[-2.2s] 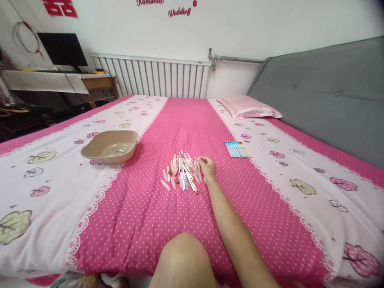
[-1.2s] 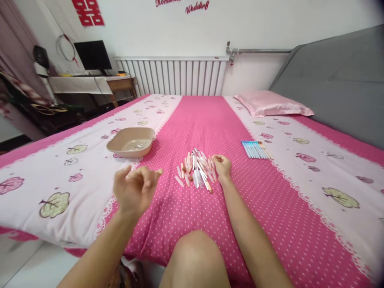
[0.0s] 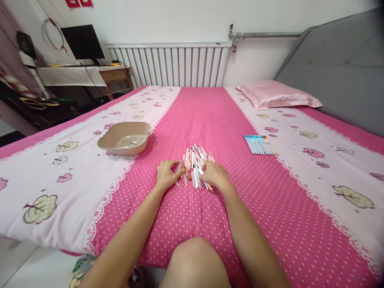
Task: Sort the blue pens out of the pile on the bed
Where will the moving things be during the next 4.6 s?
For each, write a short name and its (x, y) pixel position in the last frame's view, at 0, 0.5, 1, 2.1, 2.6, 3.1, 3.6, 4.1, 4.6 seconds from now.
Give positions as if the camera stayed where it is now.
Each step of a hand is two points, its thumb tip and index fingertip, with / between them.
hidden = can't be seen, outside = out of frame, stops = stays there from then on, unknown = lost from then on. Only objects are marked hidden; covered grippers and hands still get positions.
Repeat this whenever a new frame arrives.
thin white pen refill: hidden (204, 166) (206, 166) (198, 160) (197, 153) (196, 155) (195, 157) (193, 158) (188, 162)
left hand: (183, 169)/(180, 163) (176, 163)/(174, 159) (175, 164)/(172, 156) (176, 167)/(176, 165) (174, 166)/(175, 163) (175, 166)/(176, 164) (177, 167)/(178, 165) (180, 169)/(180, 168) (180, 170)/(181, 168)
right hand: (203, 175)/(203, 170) (205, 172)/(204, 167) (208, 169)/(210, 165) (196, 163)/(197, 159) (206, 152)/(205, 149) (209, 151)/(206, 148) (206, 152)/(204, 150) (207, 151)/(204, 149) (193, 161)/(188, 158)

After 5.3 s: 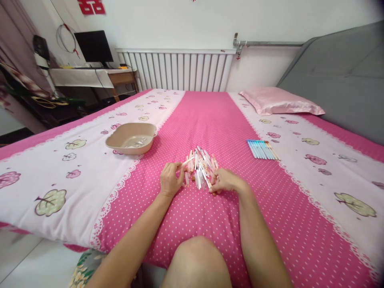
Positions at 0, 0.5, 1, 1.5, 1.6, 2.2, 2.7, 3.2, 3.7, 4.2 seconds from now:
peach pen cap with brown end: (212, 188) (207, 169) (207, 157) (209, 157) (209, 157) (208, 156) (206, 155) (203, 157) (199, 160) (198, 162)
right hand: (210, 192)/(213, 187) (207, 176)/(204, 160) (205, 159)/(208, 152) (209, 157)/(210, 153) (209, 157)/(210, 153) (204, 159)/(208, 152) (208, 157)/(203, 153) (203, 159)/(199, 157) (202, 161)/(197, 159) (201, 162)/(195, 160)

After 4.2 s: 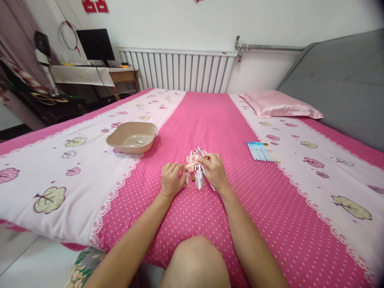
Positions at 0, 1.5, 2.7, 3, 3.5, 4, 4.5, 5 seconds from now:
right hand: (201, 163)/(196, 160) (198, 166)/(196, 163) stops

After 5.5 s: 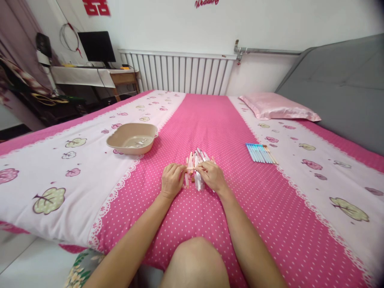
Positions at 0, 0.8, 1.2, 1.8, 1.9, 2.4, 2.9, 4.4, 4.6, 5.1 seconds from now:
translucent pink pen barrel: (188, 168) (188, 168) (188, 168) (187, 168) (187, 168) (187, 168) (185, 166) (181, 161) (182, 163) (183, 165)
peach pen cap with brown end: (197, 168) (197, 168) (197, 168) (196, 167) (197, 167) (199, 166) (197, 163) (187, 153) (191, 157) (196, 161)
left hand: (185, 171)/(186, 169) (186, 172)/(187, 169) (186, 172)/(187, 166) (186, 171)/(187, 168) (186, 172)/(187, 168) (185, 171)/(185, 169) (183, 169)/(183, 166) stops
right hand: (196, 168)/(196, 169) (196, 170)/(195, 169) (195, 170)/(195, 169) (196, 169)/(195, 167) (196, 169)/(195, 167) (197, 169)/(197, 160) (202, 164)/(200, 160) (197, 168)/(194, 165) (203, 162)/(204, 157) (207, 159)/(206, 156)

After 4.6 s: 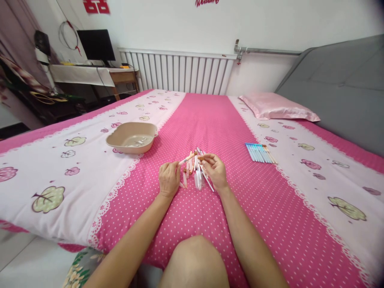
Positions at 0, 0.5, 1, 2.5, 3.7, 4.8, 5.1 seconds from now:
translucent pink pen barrel: (182, 162) (183, 164) (183, 164) (179, 163) (247, 152) stops
peach pen cap with brown end: (191, 156) (196, 161) (198, 160) (178, 147) (249, 139) (245, 144) (245, 144)
right hand: (203, 161)/(204, 157) (206, 158)/(205, 155) (209, 157)/(207, 154) (183, 176)/(183, 170) (245, 158)/(247, 156) stops

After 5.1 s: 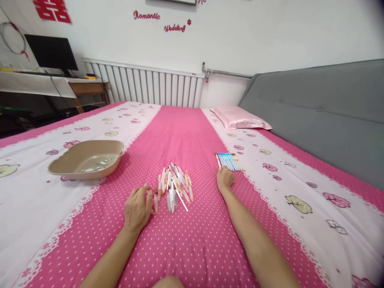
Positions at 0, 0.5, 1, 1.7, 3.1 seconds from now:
left hand: (151, 192)/(152, 189) (151, 192)/(152, 189) (150, 193)/(152, 190) (150, 192)/(152, 190) (165, 204)/(162, 190)
right hand: (221, 169)/(222, 169) (223, 169)/(223, 170) (222, 169)/(225, 169) (225, 171)/(224, 170) (165, 199)/(163, 183)

